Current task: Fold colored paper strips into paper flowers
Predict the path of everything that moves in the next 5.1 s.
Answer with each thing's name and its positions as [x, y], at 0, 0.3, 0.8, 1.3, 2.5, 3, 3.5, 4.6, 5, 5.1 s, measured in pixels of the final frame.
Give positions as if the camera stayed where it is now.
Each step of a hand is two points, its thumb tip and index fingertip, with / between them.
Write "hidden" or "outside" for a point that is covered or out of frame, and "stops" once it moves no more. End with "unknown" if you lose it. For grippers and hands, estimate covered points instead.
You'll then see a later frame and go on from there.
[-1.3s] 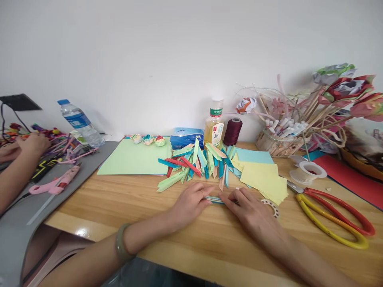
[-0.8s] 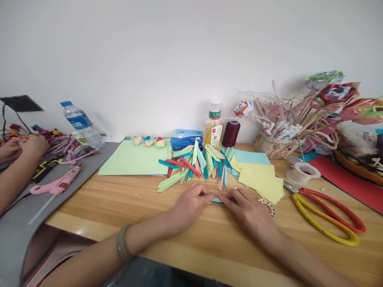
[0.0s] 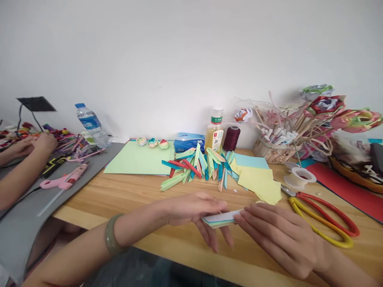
stack of folded colored paper strips: [223, 218] [235, 211] [228, 207] [224, 204] [221, 200] [220, 198] [220, 197] [218, 201] [222, 203] [222, 207]
left hand: [229, 201]/[230, 226] [231, 209]/[224, 224] [223, 209]/[225, 206] [221, 214]/[217, 200] [218, 198]/[209, 178] [214, 201]/[210, 181] [212, 198]/[203, 181] [212, 200]/[210, 197] [219, 208]/[220, 189] [225, 213]/[226, 192]
right hand: [264, 237]/[234, 224] [262, 234]/[237, 223] [240, 210]/[226, 205] [237, 209]/[228, 208] [229, 208]/[223, 207] [229, 200]/[227, 208] [228, 199]/[226, 199] [231, 205]/[227, 210] [228, 203]/[228, 199] [226, 206]/[228, 205]

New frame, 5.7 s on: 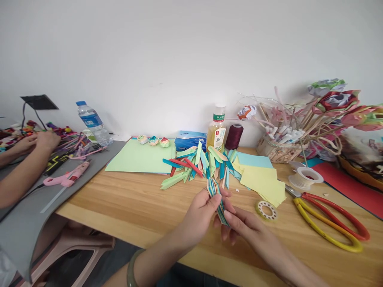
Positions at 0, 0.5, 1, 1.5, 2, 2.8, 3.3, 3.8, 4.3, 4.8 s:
stack of folded colored paper strips: [218, 202] [219, 203] [218, 200] [215, 198] [220, 201] [221, 199] [214, 194] [207, 190] [213, 193] [215, 202]
left hand: [224, 192]/[231, 197] [226, 189]/[227, 202] [222, 187]/[224, 197] [222, 180]/[222, 192] [234, 186]/[229, 196] [235, 186]/[230, 198] [222, 174]/[223, 185] [202, 167]/[207, 187] [208, 179]/[214, 192] [207, 201]/[214, 201]
right hand: [220, 213]/[217, 227] [220, 214]/[216, 228] [227, 212]/[222, 222] [222, 233]/[228, 186] [219, 224]/[220, 173] [217, 223]/[221, 172] [226, 207]/[229, 168] [217, 199]/[214, 211] [219, 200]/[221, 208] [228, 202]/[228, 207]

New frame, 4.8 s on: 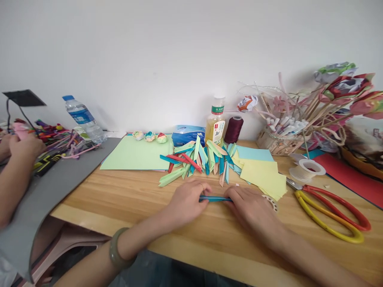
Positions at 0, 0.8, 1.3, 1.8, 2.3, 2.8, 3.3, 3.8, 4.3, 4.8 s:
left hand: [207, 198]/[214, 197] [212, 196]/[210, 200] [209, 197]/[213, 198] [207, 200]/[207, 197] [203, 200]/[206, 194] [200, 196]/[199, 197] [200, 194]/[201, 193] [200, 194]/[206, 190] [200, 192]/[205, 190] [199, 192]/[203, 191]
right hand: [228, 198]/[228, 203] [232, 200]/[218, 189] [229, 199]/[225, 194] [229, 198]/[232, 204] [229, 197]/[232, 205] [230, 198]/[229, 202] [230, 198]/[227, 199] [233, 196]/[227, 194] [240, 199]/[228, 195] [239, 197]/[228, 192]

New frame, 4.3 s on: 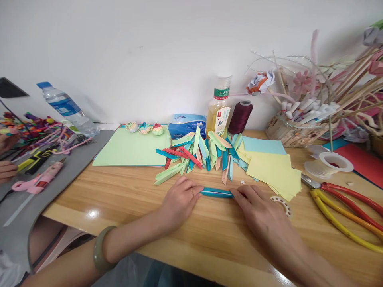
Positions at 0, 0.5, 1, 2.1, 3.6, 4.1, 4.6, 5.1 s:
stack of folded colored paper strips: [216, 193] [216, 192] [214, 192] [228, 211] [249, 198] [248, 192] [245, 192] [245, 194]
left hand: [200, 191]/[205, 189] [199, 191]/[203, 190] [198, 191]/[203, 188] [251, 220]/[243, 226] [265, 198]/[251, 206] [264, 192]/[250, 201] [261, 192]/[249, 200] [260, 193]/[250, 201]
right hand: [245, 200]/[231, 194] [245, 197]/[232, 191] [239, 198]/[231, 196] [236, 198]/[230, 201] [336, 167]/[319, 170] [310, 164]/[315, 172] [351, 131]/[351, 139] [321, 145]/[331, 149]

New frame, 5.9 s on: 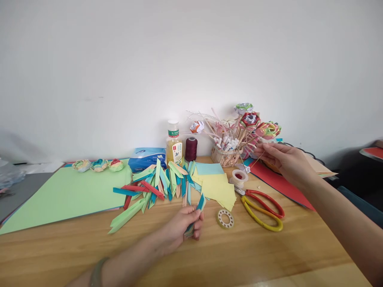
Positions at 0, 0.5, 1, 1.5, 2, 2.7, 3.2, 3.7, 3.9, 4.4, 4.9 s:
stack of folded colored paper strips: [196, 214] [197, 215] [198, 215] [198, 214] [197, 215] [198, 214] [197, 212] [198, 212] [198, 212] [193, 200] [191, 175]
pale pink pipe cleaner: [200, 134] [200, 134] [200, 134] [200, 134] [200, 134] [200, 134] [200, 136] [204, 131] [205, 134] [218, 154] [218, 152]
left hand: [206, 208]/[201, 218] [207, 210]/[201, 219] [208, 212]/[200, 220] [208, 211]/[201, 221] [208, 213]/[202, 221] [208, 212]/[201, 221] [207, 209]/[202, 219] [205, 208]/[203, 220] [206, 208]/[203, 219] [203, 195]/[199, 204] [200, 170]/[197, 178]
right hand: [264, 145]/[259, 147] [248, 165]/[249, 167] [232, 159]/[233, 154] [231, 151]/[229, 146] [226, 153]/[225, 148] [226, 159]/[227, 153] [197, 150]/[196, 143] [191, 144]/[190, 137] [191, 146]/[191, 139] [216, 173]/[211, 173] [205, 170]/[204, 170]

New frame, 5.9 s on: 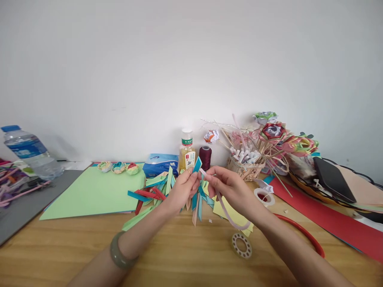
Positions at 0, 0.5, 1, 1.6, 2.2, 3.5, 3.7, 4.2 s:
stack of folded colored paper strips: [193, 175] [198, 176] [198, 176] [198, 177] [200, 176] [202, 177] [202, 179] [205, 174]
pale pink pipe cleaner: [226, 214] [200, 179] [200, 176] [200, 178] [201, 176] [203, 176] [203, 177] [206, 173]
left hand: [202, 171]/[198, 180] [198, 176]/[200, 183] [201, 182]/[201, 175] [199, 168]/[198, 189] [200, 169]/[199, 182] [203, 173]/[203, 181] stops
right hand: [204, 174]/[207, 183] [201, 176]/[206, 188] [200, 176]/[202, 178] [199, 178]/[202, 178] [198, 176]/[201, 175] [201, 176]/[206, 181] [201, 177]/[208, 184] [204, 173]/[211, 179]

